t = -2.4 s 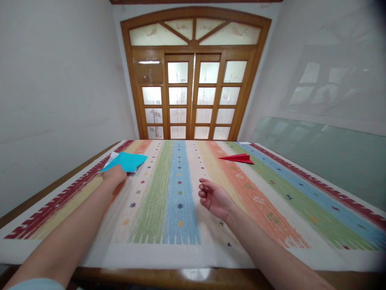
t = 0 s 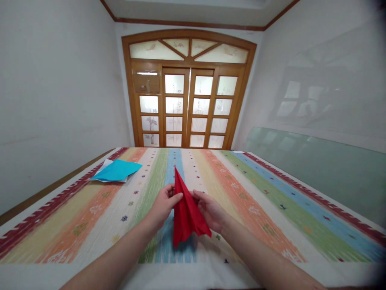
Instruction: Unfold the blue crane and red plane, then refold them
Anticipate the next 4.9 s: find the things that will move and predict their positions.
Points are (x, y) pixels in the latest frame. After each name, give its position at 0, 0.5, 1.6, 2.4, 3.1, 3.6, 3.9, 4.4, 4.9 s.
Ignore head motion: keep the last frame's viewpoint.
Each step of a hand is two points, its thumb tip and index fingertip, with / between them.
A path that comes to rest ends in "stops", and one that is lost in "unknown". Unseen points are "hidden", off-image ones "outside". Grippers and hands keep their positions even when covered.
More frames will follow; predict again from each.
red paper plane (origami sheet): (186, 213) (184, 223) (189, 215) (189, 221) (187, 225) (189, 223) (192, 219) (195, 223) (192, 228)
left hand: (185, 193)/(184, 189) (185, 200)/(184, 190) (183, 200)/(183, 190) (184, 200)/(183, 196) (182, 202)/(184, 198) (182, 201)/(184, 197) (182, 200)/(182, 198) (180, 197)/(177, 199) (181, 200)/(176, 201)
right hand: (192, 193)/(187, 192) (189, 211)/(189, 189) (198, 211)/(196, 197) (197, 213)/(195, 200) (190, 205)/(190, 202) (192, 204)/(190, 200) (198, 197)/(196, 197) (200, 195)/(201, 198) (197, 203)/(202, 204)

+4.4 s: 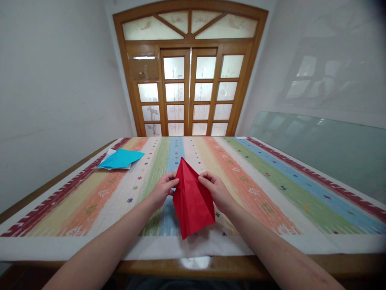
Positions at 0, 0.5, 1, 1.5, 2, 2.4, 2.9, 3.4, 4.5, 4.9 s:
red paper plane (origami sheet): (192, 200) (190, 205) (183, 203) (181, 204) (181, 203) (178, 192) (181, 193) (185, 199) (182, 195) (182, 197)
left hand: (181, 180)/(178, 182) (181, 183)/(177, 184) (177, 177)/(173, 180) (177, 178)/(172, 180) (177, 177)/(173, 180) (171, 172)/(167, 175) (174, 175)/(171, 177) (178, 179)/(174, 182) (172, 172)/(170, 175) (170, 172)/(167, 176)
right hand: (199, 178)/(200, 181) (197, 184)/(202, 185) (196, 187)/(199, 186) (195, 186)/(198, 190) (201, 175)/(203, 183) (195, 185)/(195, 189) (195, 182)/(193, 181) (195, 183)/(198, 184) (206, 171)/(210, 173) (207, 170)/(210, 172)

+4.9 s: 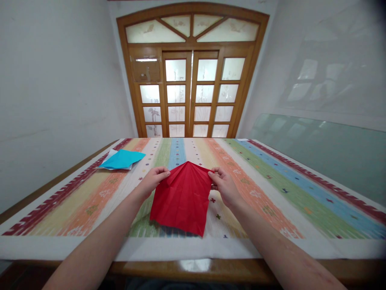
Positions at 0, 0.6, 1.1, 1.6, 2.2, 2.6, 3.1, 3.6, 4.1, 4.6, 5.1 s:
red paper plane (origami sheet): (183, 198) (189, 200) (188, 196) (185, 197) (186, 197) (186, 195) (184, 199) (189, 192) (178, 175) (146, 167) (119, 160)
left hand: (172, 173)/(168, 177) (168, 169)/(164, 173) (167, 170)/(164, 168) (168, 172)/(170, 169) (168, 174)/(169, 169) (169, 175)/(170, 167) (167, 175)/(169, 171) (172, 178)/(166, 168) (164, 169)/(156, 157) unknown
right hand: (208, 171)/(212, 174) (209, 171)/(212, 172) (209, 174)/(207, 175) (205, 177)/(203, 172) (207, 176)/(205, 171) (204, 179)/(202, 168) (205, 179)/(203, 175) (207, 174)/(209, 164) (207, 175)/(213, 166) (205, 179)/(204, 172) (203, 182)/(199, 179)

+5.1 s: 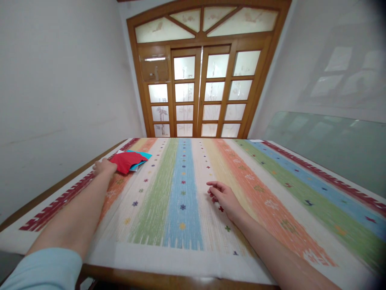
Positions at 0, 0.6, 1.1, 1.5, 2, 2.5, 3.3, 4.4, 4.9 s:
left hand: (117, 163)/(115, 159) (173, 177)/(171, 170) (171, 172)/(166, 166) (171, 170)/(165, 165) (171, 169)/(165, 165) (162, 170)/(166, 168) (166, 173)/(170, 173) (168, 167)/(169, 170) (165, 165)/(166, 158)
right hand: (211, 189)/(207, 185) (201, 193)/(196, 184) (208, 175)/(209, 168) (209, 173)/(211, 167) (213, 174)/(210, 168) (224, 175)/(221, 174) (220, 175)/(219, 175) (220, 168)/(221, 175) (222, 169)/(229, 158)

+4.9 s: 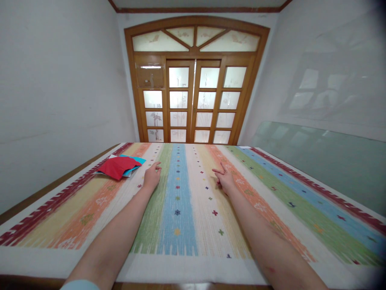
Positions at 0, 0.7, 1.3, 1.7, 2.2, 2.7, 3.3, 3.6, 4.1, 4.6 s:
red paper plane (origami sheet): (118, 167) (118, 167) (118, 167) (118, 167) (118, 167) (118, 167) (116, 167) (143, 165) (199, 215) (201, 223)
left hand: (159, 170)/(160, 163) (157, 171)/(158, 164) (154, 172)/(158, 167) (159, 176)/(162, 174) (161, 176)/(162, 176) (146, 171)/(143, 166) (142, 170)/(138, 162) (156, 174)/(161, 164) (207, 264)/(210, 249) (195, 214)/(193, 194)
right hand: (215, 174)/(221, 163) (216, 175)/(218, 165) (215, 178)/(217, 164) (214, 176)/(212, 169) (211, 179)/(207, 177) (211, 178)/(207, 177) (211, 178)/(206, 177) (210, 178)/(206, 177) (209, 180)/(204, 176) (203, 192)/(201, 187)

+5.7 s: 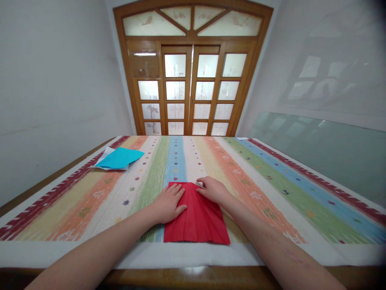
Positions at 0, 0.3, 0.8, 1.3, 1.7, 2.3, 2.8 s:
red paper plane (origami sheet): (195, 213) (193, 213) (192, 212) (192, 212) (199, 221) (192, 236) (194, 239)
left hand: (187, 207)/(186, 189) (182, 198)/(183, 188) (177, 192)/(177, 180) (177, 192)/(180, 185) (178, 190)/(180, 181) (181, 192)/(185, 182) (184, 196)/(186, 188)
right hand: (199, 189)/(198, 182) (199, 190)/(198, 186) (201, 191)/(202, 187) (198, 192)/(198, 186) (200, 192)/(195, 188) (189, 195)/(190, 194) (189, 195)/(185, 193)

